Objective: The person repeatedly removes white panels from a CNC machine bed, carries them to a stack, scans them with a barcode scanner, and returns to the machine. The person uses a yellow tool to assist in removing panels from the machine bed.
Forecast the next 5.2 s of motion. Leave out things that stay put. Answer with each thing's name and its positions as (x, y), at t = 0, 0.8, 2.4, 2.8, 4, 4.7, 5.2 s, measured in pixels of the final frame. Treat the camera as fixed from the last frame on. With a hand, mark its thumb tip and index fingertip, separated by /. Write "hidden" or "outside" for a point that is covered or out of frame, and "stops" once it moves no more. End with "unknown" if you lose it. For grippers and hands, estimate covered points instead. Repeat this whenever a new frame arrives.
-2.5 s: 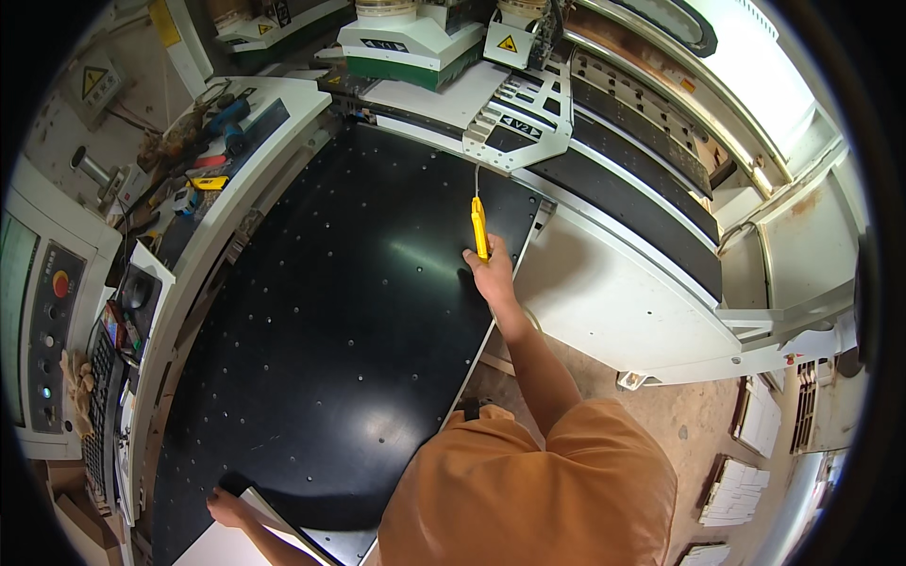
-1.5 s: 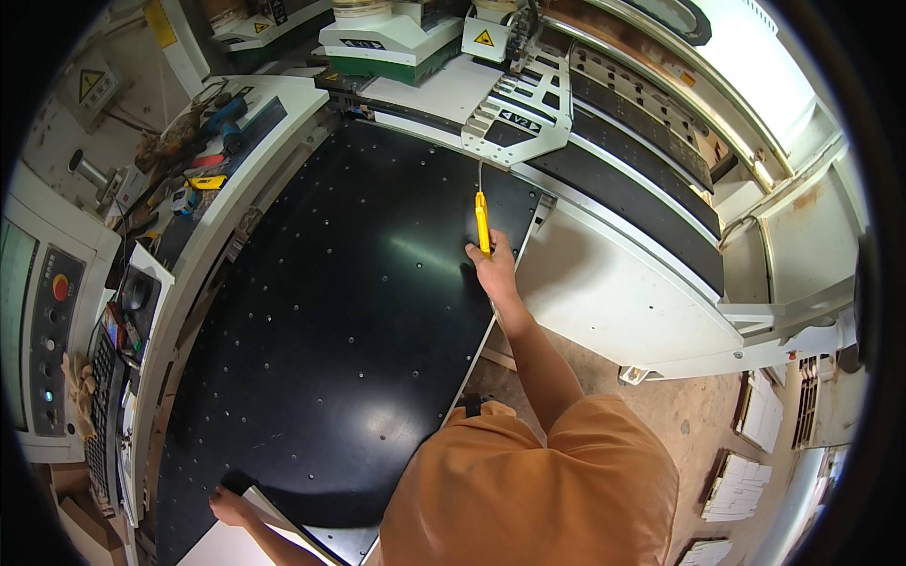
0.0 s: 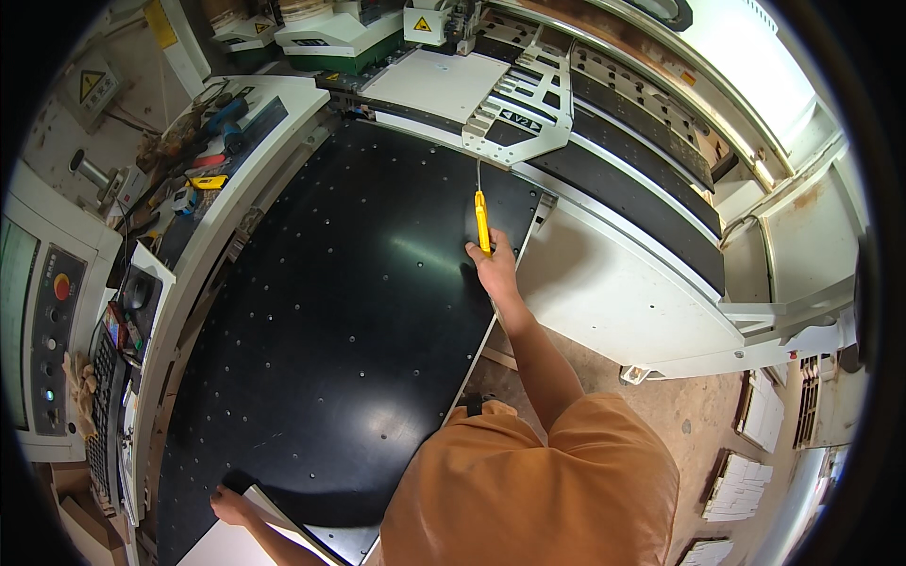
yellow air blow gun: (481, 221) (479, 220) (569, 209) (484, 344) hidden hidden hidden
white grooved panel with holes: (436, 85) (436, 85) (436, 85) (436, 85) (374, 246) (361, 305) (350, 315)
long white panel: (243, 545) (247, 544) outside stops
left hand: (217, 485)/(221, 494) (217, 486)/(221, 493) (302, 430)/(303, 442) (338, 387)/(336, 398) (316, 420)/(307, 428) (340, 478)/(324, 479) (342, 478)/(326, 480)
right hand: (471, 243)/(487, 232) (470, 240)/(483, 233) (562, 204)/(556, 207) (483, 313)/(485, 306) (386, 417)/(363, 392) (441, 338)/(413, 304) (433, 317)/(411, 284)

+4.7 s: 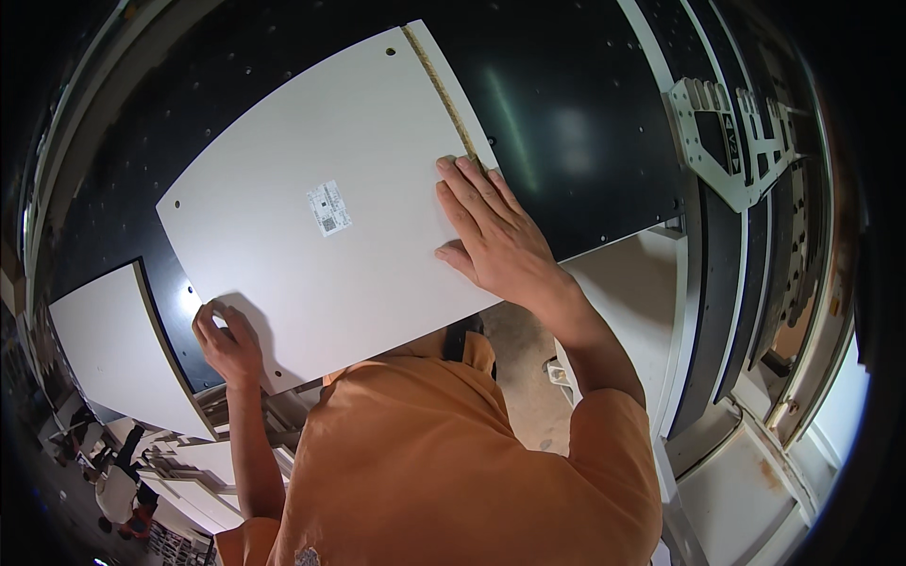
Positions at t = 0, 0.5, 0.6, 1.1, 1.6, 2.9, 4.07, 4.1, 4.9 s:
white grooved panel with holes: (328, 212) (306, 221) (296, 231) (285, 235) (306, 283) outside (576, 556) (580, 556) (638, 521)
left hand: (226, 310)/(210, 300) (228, 311)/(212, 302) (228, 311)/(213, 302) (228, 309)/(213, 302) (272, 375)/(293, 390) (506, 549)/(509, 540) (600, 528)/(600, 521) (601, 529)/(601, 521) (648, 504)/(648, 498)
right hand: (441, 252)/(446, 187) (454, 219)/(466, 160) (456, 218)/(468, 158) (462, 206)/(477, 148) (489, 201)/(497, 151) (402, 550)/(396, 543) (522, 565)/(533, 556) (526, 565)/(538, 557) (626, 518)/(626, 513)

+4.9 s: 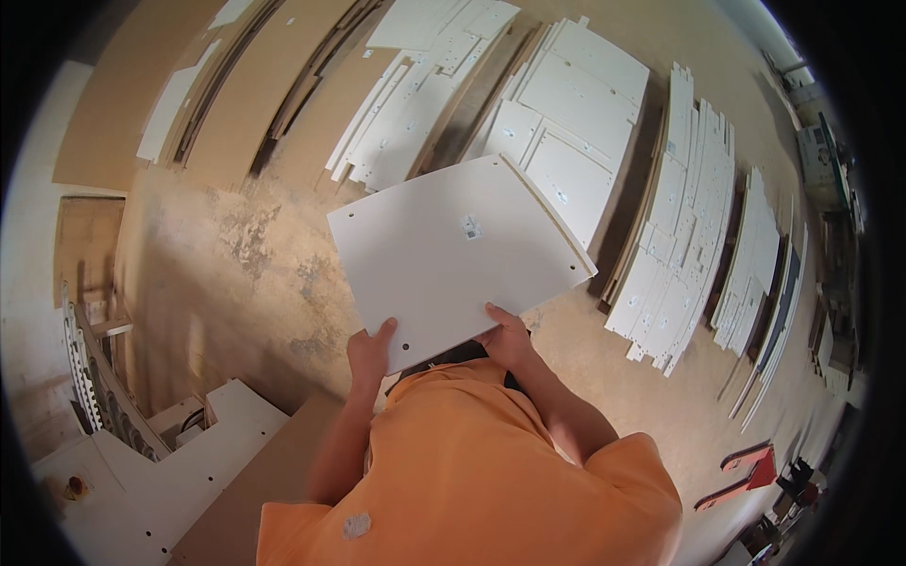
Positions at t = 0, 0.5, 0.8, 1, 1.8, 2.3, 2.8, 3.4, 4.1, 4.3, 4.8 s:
white grooved panel with holes: (460, 255) (363, 161) (356, 117) (361, 95) (381, 70) (381, 70) hidden hidden hidden hidden hidden
left hand: (390, 322)/(383, 331) (303, 338)/(305, 351) (277, 388)/(278, 395) (258, 355)/(258, 358) (243, 242)/(242, 244) (322, 199)/(317, 200) (474, 244)/(474, 239) (569, 529)/(567, 526) outside outside outside
right hand: (490, 306)/(481, 294) (361, 182)/(365, 185) (343, 142)/(344, 144) (347, 115)/(349, 120) (321, 145)/(322, 147) (412, 343)/(412, 344) (395, 428)/(394, 424) (448, 487)/(445, 482) outside/(448, 565) outside outside

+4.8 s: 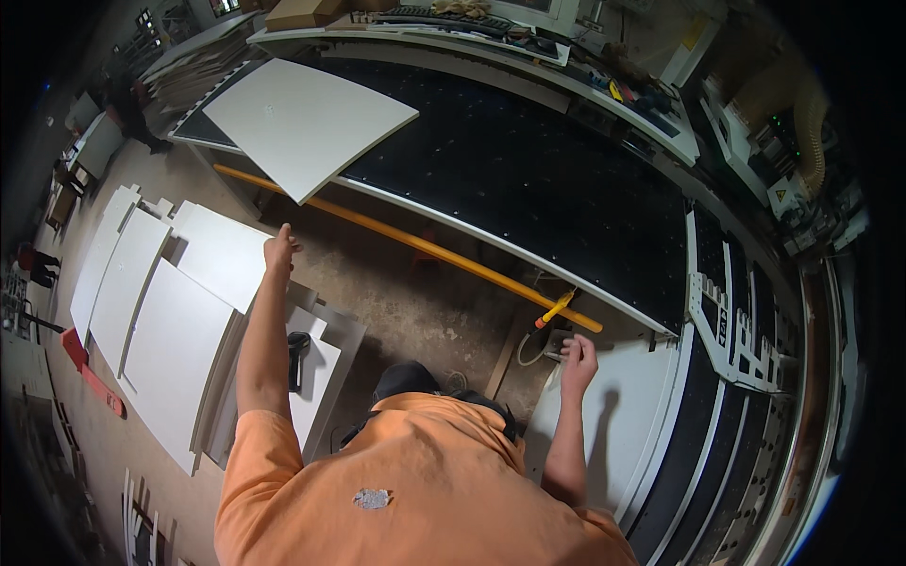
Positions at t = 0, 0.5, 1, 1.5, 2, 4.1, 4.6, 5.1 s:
long white panel: (304, 123) (312, 120) (374, 140) (421, 123) (440, 97) (440, 97) (444, 121) (481, 143)
left hand: (289, 222)/(295, 239) (314, 189)/(323, 214) (287, 193)/(297, 219) (341, 183)/(321, 163) (504, 40)/(497, 32) (515, 40)/(503, 39) (376, 127)/(366, 127) (294, 161)/(282, 163)
right hand: (575, 345)/(572, 340) (494, 185)/(493, 182) (476, 162)/(484, 148) (506, 170)/(512, 155) (542, 56)/(551, 45) (540, 50)/(552, 37) (497, 191)/(510, 173) (573, 209)/(581, 193)

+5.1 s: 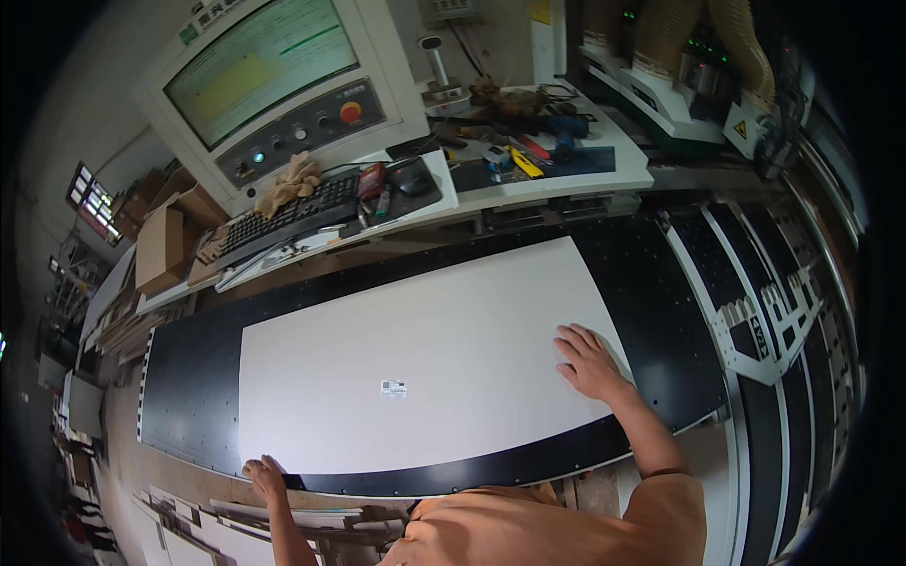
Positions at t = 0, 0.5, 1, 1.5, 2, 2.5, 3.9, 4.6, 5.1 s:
long white panel: (422, 361) (482, 349) (501, 305) (526, 295) (561, 288) (529, 293) hidden hidden hidden
left hand: (263, 458)/(255, 464) (293, 447)/(283, 449) (336, 412)/(318, 404) (352, 415)/(334, 397) (396, 414)/(377, 395) (418, 405)/(396, 393) unknown
right hand: (563, 368)/(561, 342) (568, 385)/(583, 362) (565, 342)/(577, 322) (584, 329)/(596, 313) (628, 317)/(636, 304) (646, 311)/(651, 299) outside (216, 552)/(222, 544) outside

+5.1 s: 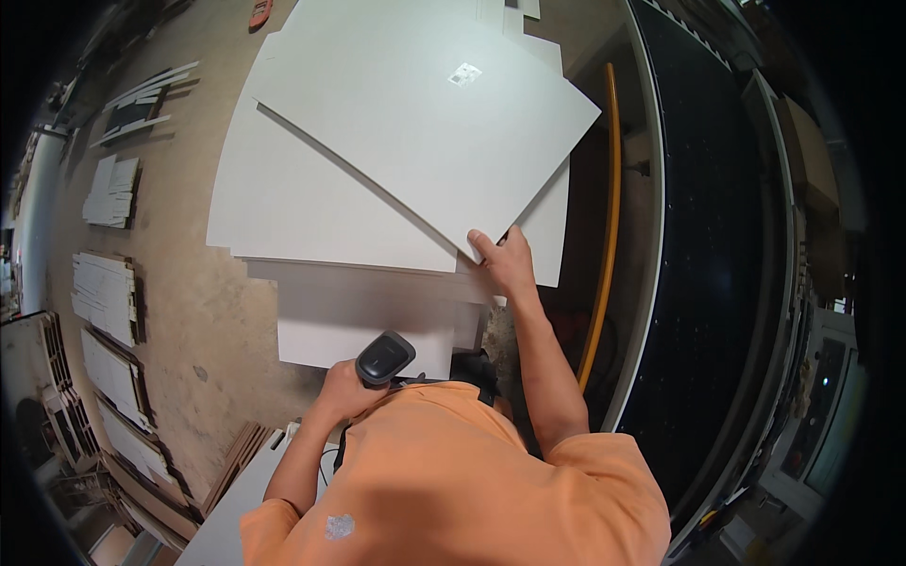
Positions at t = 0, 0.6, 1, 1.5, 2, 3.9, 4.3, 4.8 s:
yellow air blow gun: hidden (520, 520) (520, 520) (520, 520) (520, 520) (542, 561) (562, 542) (559, 520)
white panel with barcode label: (425, 113) (400, 293) (418, 291) (425, 272) (404, 267) (446, 220) stops
black handheld barcode scanner: (379, 362) (380, 297) (386, 280) (352, 275) (318, 327) hidden hidden hidden
left hand: (386, 383)/(377, 374) (398, 305)/(396, 314) (408, 284)/(405, 294) (369, 281)/(365, 284) (319, 346)/(312, 330) (622, 380)/(624, 365) (650, 427)/(655, 417) (641, 414)/(644, 405)
right hand: (475, 232)/(491, 238) (439, 366)/(434, 367) (452, 366)/(453, 375) (433, 371)/(426, 376) (419, 378)/(427, 374) (522, 553)/(514, 536) (539, 539)/(526, 509) (549, 513)/(532, 492)

